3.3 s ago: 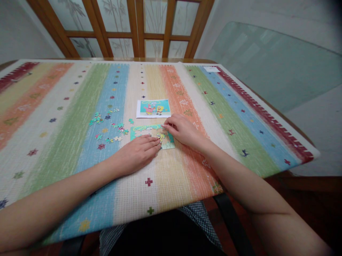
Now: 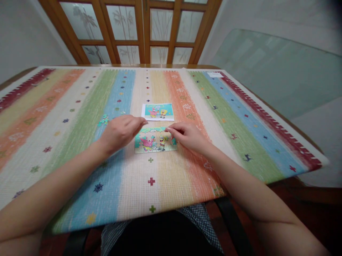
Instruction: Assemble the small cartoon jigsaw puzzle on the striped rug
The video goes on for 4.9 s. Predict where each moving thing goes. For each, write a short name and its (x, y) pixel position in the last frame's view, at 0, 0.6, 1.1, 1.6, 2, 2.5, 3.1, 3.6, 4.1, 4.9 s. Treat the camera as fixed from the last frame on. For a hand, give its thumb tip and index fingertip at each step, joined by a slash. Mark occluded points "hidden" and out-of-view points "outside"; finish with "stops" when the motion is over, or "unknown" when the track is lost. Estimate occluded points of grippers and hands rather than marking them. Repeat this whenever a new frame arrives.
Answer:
small turquoise jigsaw piece: (147, 128) (168, 138) (171, 135) (173, 134) (172, 136) (170, 136) (169, 139) (161, 139) (167, 128) (165, 135)
left hand: (142, 124)/(143, 124) (162, 144)/(160, 144) (159, 149)/(164, 145) (159, 148)/(164, 146) (155, 141)/(161, 137) (151, 135)/(156, 132) (151, 136)/(157, 134) (161, 140)/(162, 132) (160, 143)/(164, 140) (153, 135)/(162, 134)
right hand: (167, 129)/(166, 136) (162, 133)/(169, 140) (167, 130)/(174, 137) (168, 129)/(174, 134) (167, 133)/(172, 135) (170, 135)/(168, 134) (167, 136)/(166, 138) (162, 139)/(160, 140) (165, 128)/(167, 131) (167, 135)/(166, 138)

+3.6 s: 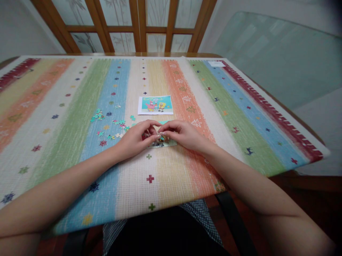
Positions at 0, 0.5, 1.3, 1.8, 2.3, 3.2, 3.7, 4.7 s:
small turquoise jigsaw piece: (159, 134) (166, 123) (164, 129) (165, 128) (164, 129) (160, 135) (160, 136) (161, 132)
left hand: (159, 136)/(161, 126) (159, 139)/(163, 135) (151, 130)/(161, 129) (153, 130)/(153, 125) (155, 127)/(151, 127) (155, 128)/(152, 132) (155, 129)/(152, 132) (162, 133)/(157, 135)
right hand: (160, 134)/(159, 136) (163, 122)/(166, 126) (166, 129)/(165, 133) (166, 129)/(165, 132) (166, 128)/(166, 132) (163, 137)/(163, 141) (165, 139)/(162, 141) (160, 130)/(164, 134)

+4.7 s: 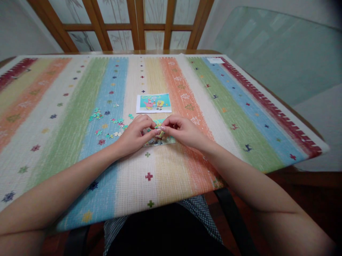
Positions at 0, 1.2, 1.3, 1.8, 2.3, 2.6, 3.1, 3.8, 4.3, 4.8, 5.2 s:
left hand: (160, 131)/(156, 133) (155, 123)/(150, 130) (154, 124)/(149, 130) (156, 127)/(150, 130) (155, 128)/(150, 130) (147, 119)/(145, 121) (147, 152)/(152, 135) (147, 152)/(152, 135) (149, 147)/(153, 134) (149, 146)/(153, 133) (95, 113)/(97, 111)
right hand: (158, 128)/(162, 132) (159, 129)/(163, 135) (162, 132)/(163, 136) (163, 139)/(159, 140) (162, 139)/(158, 140) (163, 139)/(158, 140) (160, 139)/(154, 134) (157, 146)/(154, 134) (161, 140)/(157, 130) (160, 137)/(157, 132) (166, 126)/(162, 127)

